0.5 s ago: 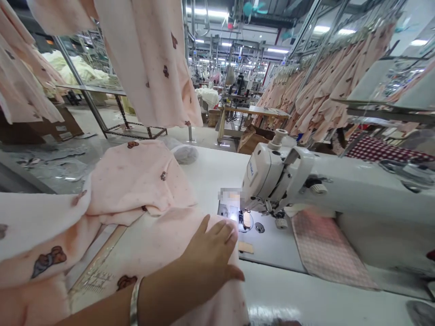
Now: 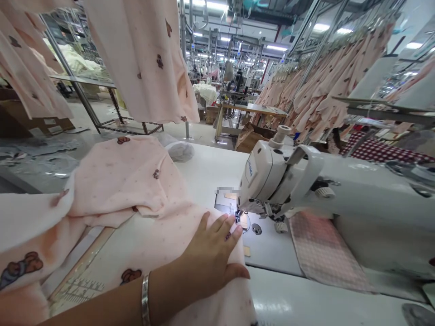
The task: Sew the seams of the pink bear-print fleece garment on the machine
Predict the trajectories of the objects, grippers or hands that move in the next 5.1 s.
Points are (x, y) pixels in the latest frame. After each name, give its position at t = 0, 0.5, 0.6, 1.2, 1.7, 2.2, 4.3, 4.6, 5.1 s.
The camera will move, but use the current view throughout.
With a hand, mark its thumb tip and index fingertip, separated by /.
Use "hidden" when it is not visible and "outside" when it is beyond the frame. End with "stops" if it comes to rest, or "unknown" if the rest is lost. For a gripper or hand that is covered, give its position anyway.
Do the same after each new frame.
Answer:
pink bear-print fleece garment: (173, 246) (195, 273) (192, 282) (184, 263) (185, 225) (179, 216) hidden hidden hidden
left hand: (252, 273)/(243, 229) (241, 236)/(233, 236) (239, 239)/(230, 242) outside (244, 281)/(237, 263) (235, 237)/(233, 241) unknown

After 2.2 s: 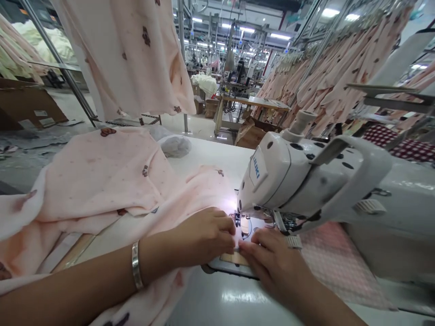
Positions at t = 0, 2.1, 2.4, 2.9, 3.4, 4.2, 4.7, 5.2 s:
pink bear-print fleece garment: (170, 222) hidden hidden hidden (156, 299) (151, 312) (157, 314) (168, 270)

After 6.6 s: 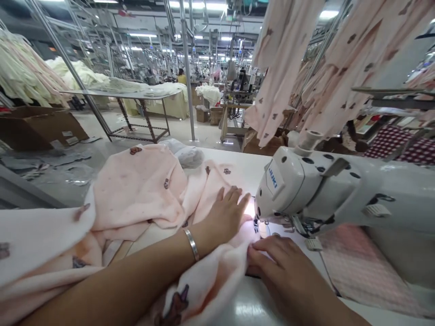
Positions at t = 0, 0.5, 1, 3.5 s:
pink bear-print fleece garment: (194, 254) (165, 248) (167, 248) (198, 264)
left hand: (248, 218)/(248, 206) (224, 257)/(230, 241) (235, 264)/(243, 260) unknown
right hand: (258, 259)/(246, 252) (186, 211)/(188, 192) (275, 262)/(271, 252) (268, 243)/(273, 249)

